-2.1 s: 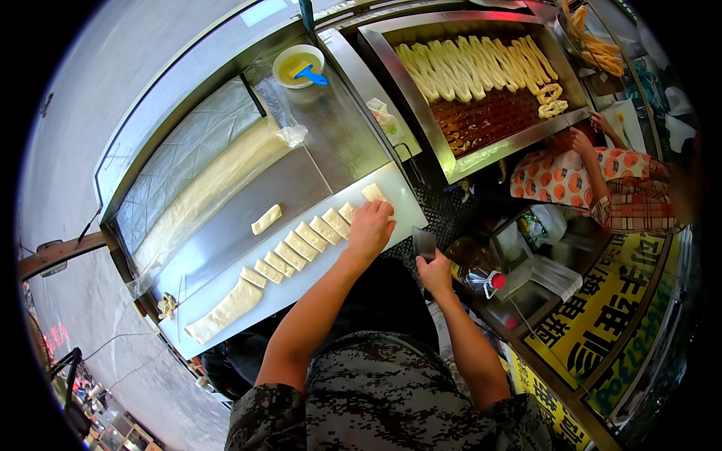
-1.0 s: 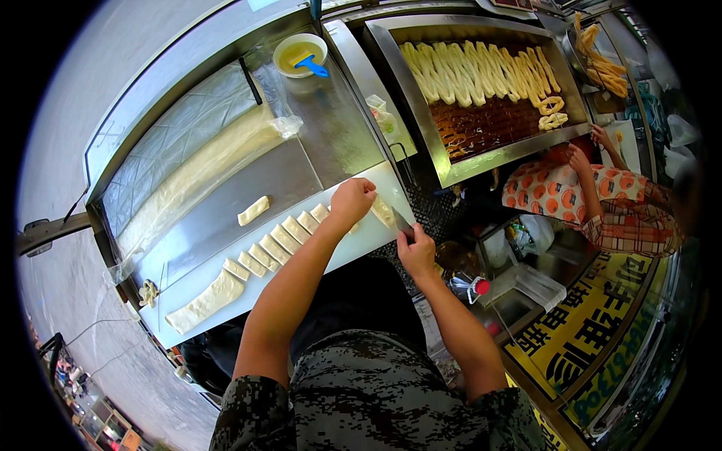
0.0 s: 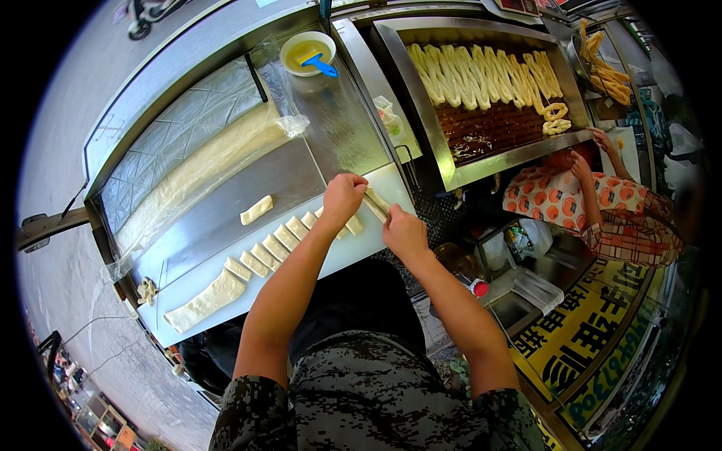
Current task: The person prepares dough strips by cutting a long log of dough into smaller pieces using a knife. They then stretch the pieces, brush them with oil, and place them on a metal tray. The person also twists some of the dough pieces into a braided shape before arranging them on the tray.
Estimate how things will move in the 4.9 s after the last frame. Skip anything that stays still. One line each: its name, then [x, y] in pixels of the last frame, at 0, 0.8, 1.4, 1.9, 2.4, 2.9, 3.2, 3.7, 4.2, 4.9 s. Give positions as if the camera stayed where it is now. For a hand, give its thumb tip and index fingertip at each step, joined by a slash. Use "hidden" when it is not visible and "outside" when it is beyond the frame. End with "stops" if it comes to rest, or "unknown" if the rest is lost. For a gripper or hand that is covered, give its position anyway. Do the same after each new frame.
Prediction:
cleaver with wooden handle: [381, 210] [401, 241] [403, 243] [380, 232] [365, 222] [411, 264] [390, 250] [388, 249] [371, 246] [341, 226]
small dough strip: [340, 231] [333, 220] [348, 225] [357, 228] [354, 224] [351, 216] stops
small dough strip: [298, 229] [298, 229] [298, 229] [298, 229] [298, 229] [298, 229] [305, 231] [323, 228] [344, 234] [332, 227]
left hand: [364, 185]/[364, 184] [353, 228]/[347, 224] [363, 225]/[362, 221] [354, 207]/[354, 201] [349, 201]/[347, 200] [296, 219]/[292, 216] [310, 240]/[304, 238] [316, 219]/[310, 214] [334, 217]/[335, 211] [324, 208]/[324, 206]
right hand: [389, 219]/[393, 217] [392, 249]/[398, 244] [396, 251]/[402, 247] [380, 239]/[386, 240] [373, 235]/[376, 234] [400, 268]/[404, 268] [381, 257]/[384, 255] [379, 258]/[385, 250] [369, 252]/[374, 249] [353, 239]/[353, 235]

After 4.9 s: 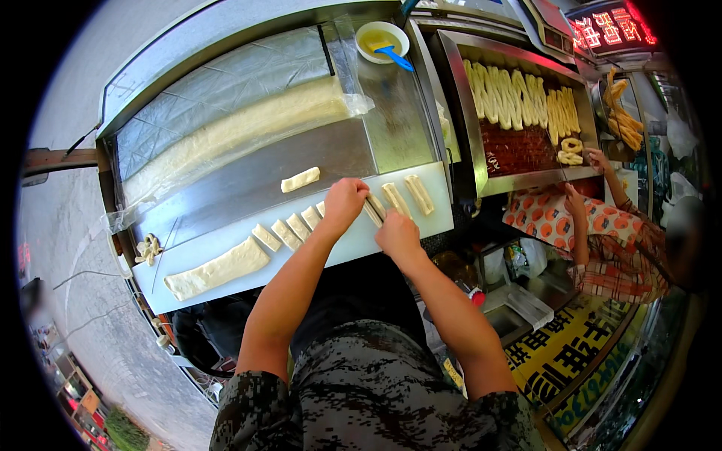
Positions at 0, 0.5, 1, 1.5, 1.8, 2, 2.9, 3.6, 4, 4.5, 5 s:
cleaver with wooden handle: [377, 212] [420, 258] [396, 243] [395, 247] [375, 236] [369, 232] [393, 258] [375, 246] [367, 245] [356, 241] [336, 222]
small dough strip: [311, 218] [311, 218] [325, 212] [358, 236] [355, 225] [355, 225] [348, 218] stops
small dough strip: [285, 235] [285, 235] [285, 235] [285, 235] [285, 235] [285, 235] [293, 236] [309, 241] [340, 235] [341, 234] [329, 223]
left hand: [364, 192]/[363, 190] [310, 213]/[303, 208] [343, 227]/[336, 219] [354, 224]/[356, 216] [349, 207]/[349, 201] [347, 206]/[347, 202] [292, 232]/[285, 232] [307, 231]/[301, 229] [331, 221]/[335, 213] [330, 217]/[329, 213] [322, 206]/[319, 206]
right hand: [387, 226]/[387, 223] [411, 262]/[416, 264] [388, 250]/[393, 244] [387, 252]/[393, 246] [374, 240]/[379, 239] [370, 238]/[375, 238] [384, 263]/[389, 264] [369, 255]/[376, 247] [363, 251]/[369, 249] [356, 248]/[361, 247] [349, 239]/[351, 236]

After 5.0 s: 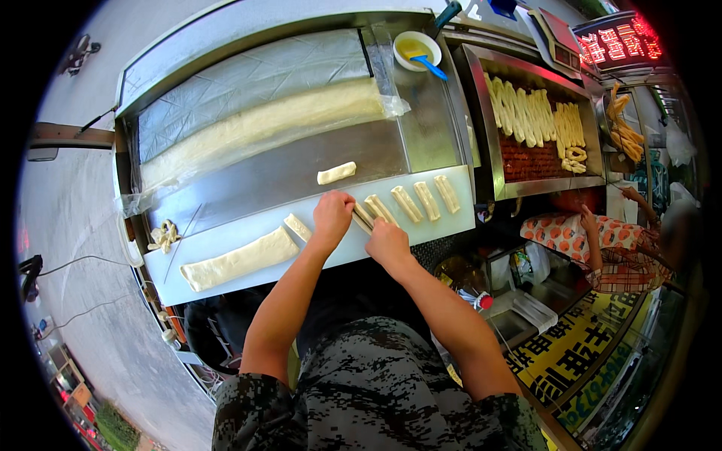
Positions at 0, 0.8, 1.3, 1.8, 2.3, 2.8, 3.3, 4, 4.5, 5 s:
cleaver with wooden handle: [365, 218] [400, 241] [388, 243] [383, 251] [385, 249] [366, 249] [356, 244] [382, 243] [371, 242] [372, 252]
small dough strip: [336, 173] [322, 196] [307, 231] [307, 231] [344, 241] [338, 234] [332, 231] [329, 238] [346, 245] [341, 239]
small dough strip: [297, 227] [297, 227] [292, 236] [303, 232] [342, 242] [337, 235] [330, 232] hidden hidden hidden
left hand: [354, 201]/[350, 202] [315, 196]/[309, 188] [302, 232]/[294, 224] [299, 218]/[291, 216] [336, 233]/[337, 229] [322, 224]/[322, 217] [313, 218]/[315, 212] [334, 241]/[335, 232] [340, 238]/[333, 228] [331, 223]/[325, 219]
right hand: [377, 235]/[380, 233] [392, 246]/[393, 246] [384, 249]/[388, 248] [380, 257]/[386, 249] [382, 255]/[388, 250] [364, 255]/[370, 253] [359, 249]/[365, 249] [376, 253]/[382, 245] [370, 254]/[376, 243] [368, 260]/[375, 252]

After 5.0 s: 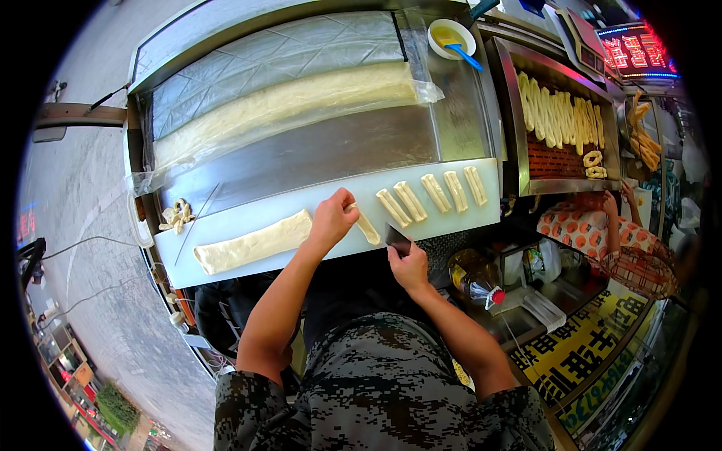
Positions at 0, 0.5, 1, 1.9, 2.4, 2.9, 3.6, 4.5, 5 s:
cleaver with wooden handle: [398, 240] [378, 233] [370, 231] [418, 225] [267, 158] [259, 163] stops
small dough strip: [475, 185] [475, 185] [475, 185] [475, 185] [475, 185] [473, 193] [495, 201] [441, 176] [421, 149]
small dough strip: [365, 225] [361, 221] [359, 220] [362, 218] [367, 210] stops
left hand: [355, 209]/[349, 204] [351, 202]/[347, 199] [349, 199]/[345, 198] [356, 218]/[351, 198] [265, 183]/[262, 163] [463, 178]/[455, 169] [477, 206]/[489, 188] [431, 175]/[420, 165] [413, 158]/[402, 146]
right hand: [390, 248]/[398, 239] [377, 241]/[384, 238] [374, 237]/[379, 237] [400, 230]/[395, 235] [465, 218]/[466, 215] [469, 205]/[471, 202] [491, 204]/[484, 199] [445, 171]/[438, 173] [444, 156]/[446, 148]

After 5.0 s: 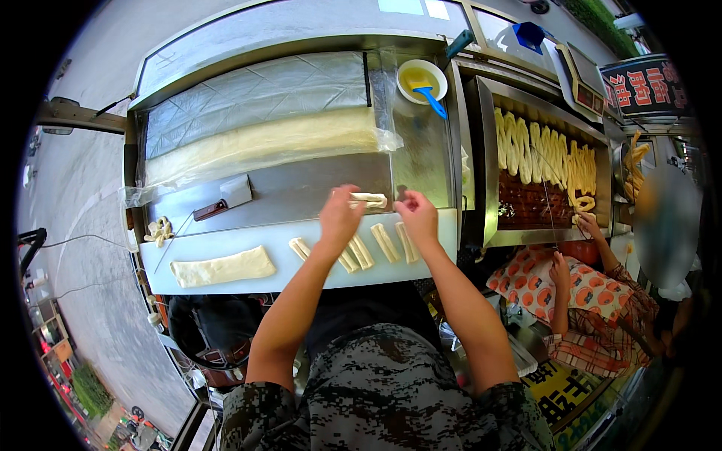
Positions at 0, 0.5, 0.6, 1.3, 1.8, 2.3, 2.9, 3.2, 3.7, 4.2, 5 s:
small dough strip: [407, 241] [418, 255] [421, 249] [420, 241] [406, 227] [361, 179] [354, 183] stops
small dough strip: [385, 242] [385, 242] [385, 242] [385, 242] [385, 242] [385, 242] [397, 251] [403, 243] [403, 230] [379, 215] [350, 168]
left hand: [365, 206]/[356, 193] [415, 251]/[413, 242] [418, 245]/[418, 231] [406, 240]/[410, 226] [407, 234]/[399, 213] [334, 183]/[328, 171] [389, 246]/[384, 244] [396, 248]/[402, 227] [384, 224]/[382, 210] [373, 215]/[372, 205] [351, 240]/[347, 232]
right hand: [399, 204]/[404, 196] [411, 267]/[412, 253] [412, 265]/[410, 255] [428, 246]/[424, 237] [425, 215]/[407, 218] [387, 180]/[390, 171] [395, 262]/[399, 247] [399, 252]/[397, 244] [416, 234]/[414, 229] [384, 212]/[378, 211] [384, 229]/[387, 226]

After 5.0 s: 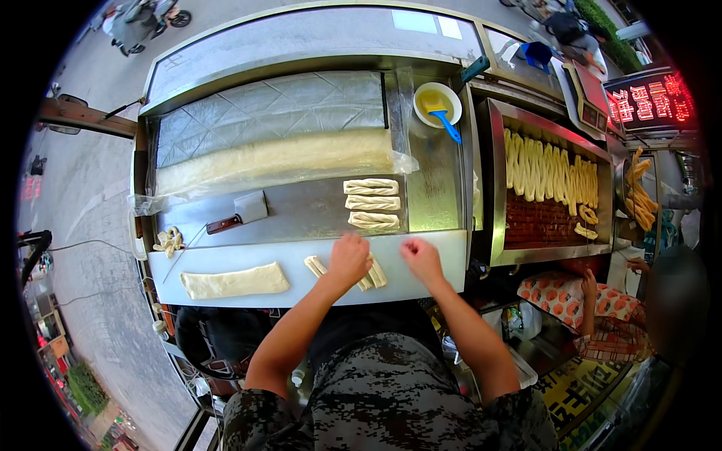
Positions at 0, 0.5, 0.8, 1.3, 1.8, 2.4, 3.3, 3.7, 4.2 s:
small dough strip: [376, 272] [386, 263] [394, 271] [397, 254] [390, 249] [319, 227] stops
small dough strip: [363, 281] [363, 281] [363, 281] [363, 281] [363, 281] [363, 281] [373, 264] [365, 244] [336, 232]
left hand: [368, 257]/[364, 250] [385, 268]/[388, 250] [389, 268]/[391, 249] [385, 261]/[388, 246] [394, 261]/[384, 236] [308, 237]/[296, 223] [370, 268]/[372, 250] [360, 242]/[353, 228] [329, 232]/[325, 222]
right hand: [401, 247]/[404, 245] [396, 268]/[392, 267] [401, 260]/[395, 257] [408, 253]/[403, 244] [403, 237]/[390, 241] [348, 226]/[354, 218] [386, 257]/[381, 253] [392, 242]/[391, 237] [351, 229]/[348, 230]

